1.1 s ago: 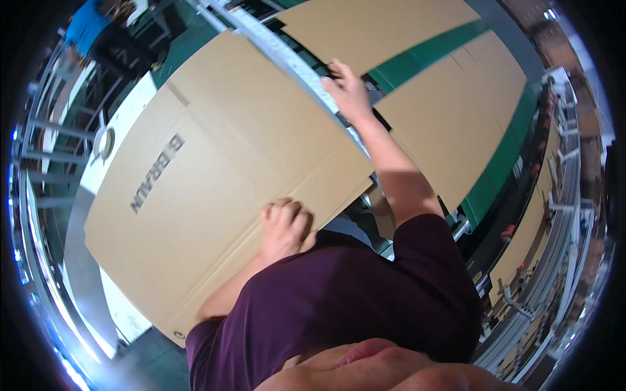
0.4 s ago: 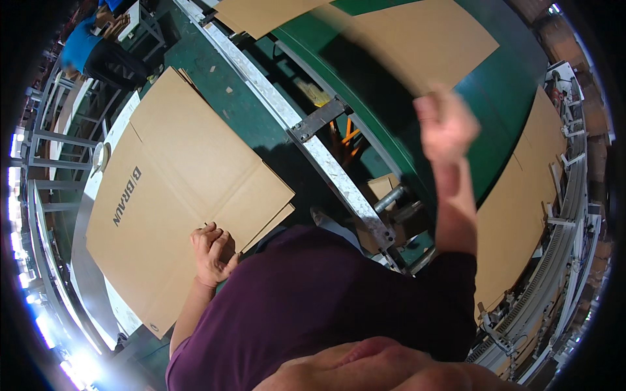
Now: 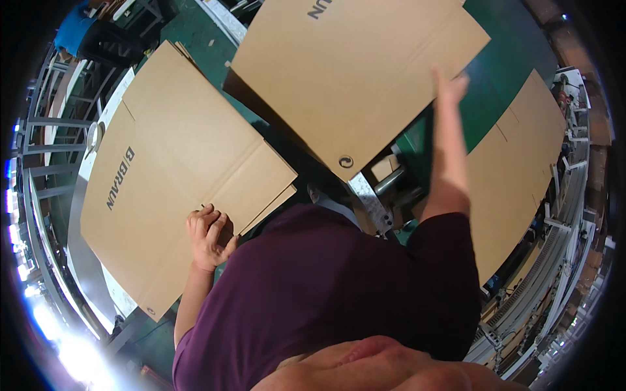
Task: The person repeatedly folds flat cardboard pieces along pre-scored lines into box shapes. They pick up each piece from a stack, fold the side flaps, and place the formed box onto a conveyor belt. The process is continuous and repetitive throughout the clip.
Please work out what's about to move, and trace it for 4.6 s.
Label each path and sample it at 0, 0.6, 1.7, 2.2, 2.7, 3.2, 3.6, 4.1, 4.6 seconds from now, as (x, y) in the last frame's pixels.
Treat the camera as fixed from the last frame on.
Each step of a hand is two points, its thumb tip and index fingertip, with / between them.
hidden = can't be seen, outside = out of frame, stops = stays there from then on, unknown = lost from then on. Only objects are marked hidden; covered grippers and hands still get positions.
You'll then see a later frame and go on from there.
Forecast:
flat B|BRAUN cardboard box blank: (352, 64) (328, 6) (136, 250) (169, 180) (168, 206) (160, 213) (160, 213) (178, 190) (187, 185)
left hand: (235, 235)/(225, 216) (238, 238)/(225, 219) (244, 219)/(236, 200) (241, 223)/(233, 206) (233, 251)/(220, 243) (238, 229)/(231, 224) (236, 231)/(226, 222) (113, 232)/(109, 236) (98, 251)/(109, 254)
right hand: (434, 65)/(449, 68) (355, 18)/(353, 12) (155, 306)/(153, 299) (371, 62)/(372, 63) (351, 103)/(350, 89) (245, 206)/(225, 205) (245, 215)/(229, 196) (205, 98)/(208, 80) (206, 86)/(221, 67)

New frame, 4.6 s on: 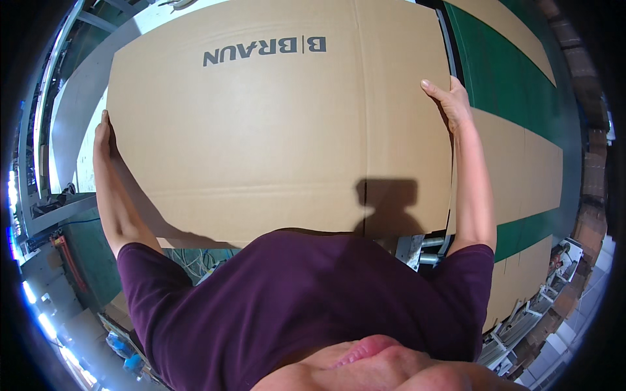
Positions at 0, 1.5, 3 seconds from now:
flat B|BRAUN cardboard box blank: (279, 122) (307, 132) (310, 113)
flat B|BRAUN cardboard box blank: (509, 168) (513, 214) (469, 38)
left hand: (104, 111)/(112, 122) (348, 220)/(362, 202) (334, 232)/(345, 211)
right hand: (421, 82)/(431, 75) (462, 145)/(470, 131) (468, 69)/(465, 67)

